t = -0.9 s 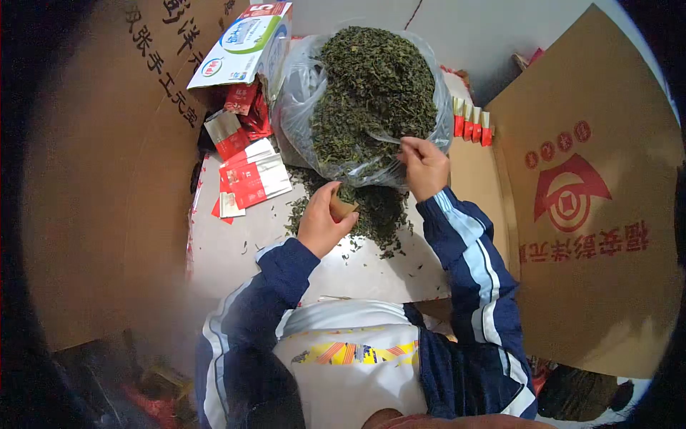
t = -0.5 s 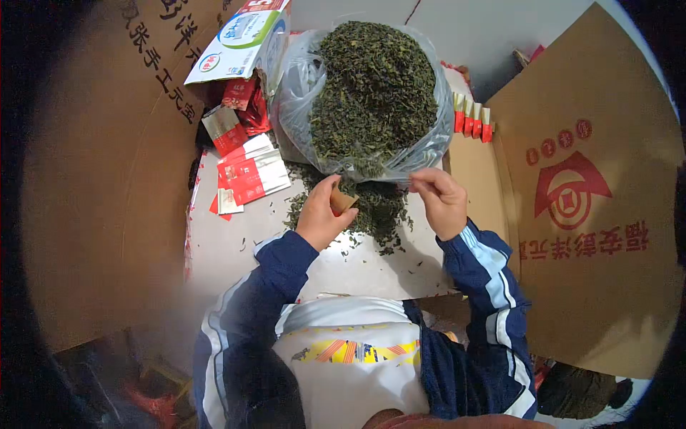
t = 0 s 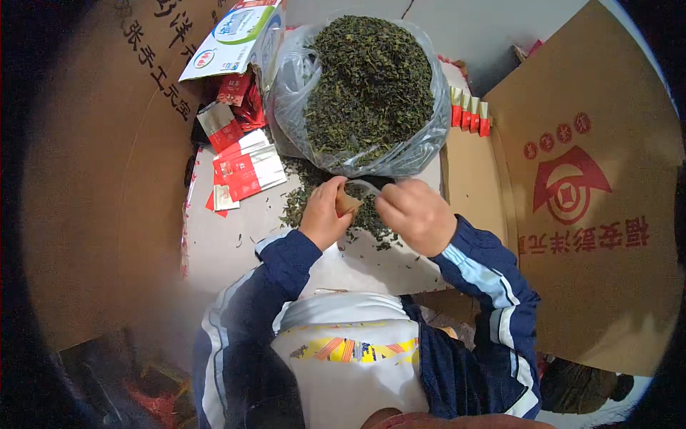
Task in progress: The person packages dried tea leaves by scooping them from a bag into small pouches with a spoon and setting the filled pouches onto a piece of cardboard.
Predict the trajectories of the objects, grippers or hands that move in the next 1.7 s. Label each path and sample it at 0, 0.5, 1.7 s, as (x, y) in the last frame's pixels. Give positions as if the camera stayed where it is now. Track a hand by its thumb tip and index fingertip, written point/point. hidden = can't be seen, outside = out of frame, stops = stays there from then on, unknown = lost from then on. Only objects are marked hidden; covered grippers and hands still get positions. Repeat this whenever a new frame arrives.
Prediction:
metal spoon: (366, 187) (351, 197) (369, 238)
small open tea pouch: (346, 202) (340, 207) (331, 218)
left hand: (353, 210)/(343, 178) (356, 212)/(340, 179) (348, 219)/(327, 196)
right hand: (395, 212)/(384, 202) (382, 241)/(369, 218) (395, 250)/(390, 243)

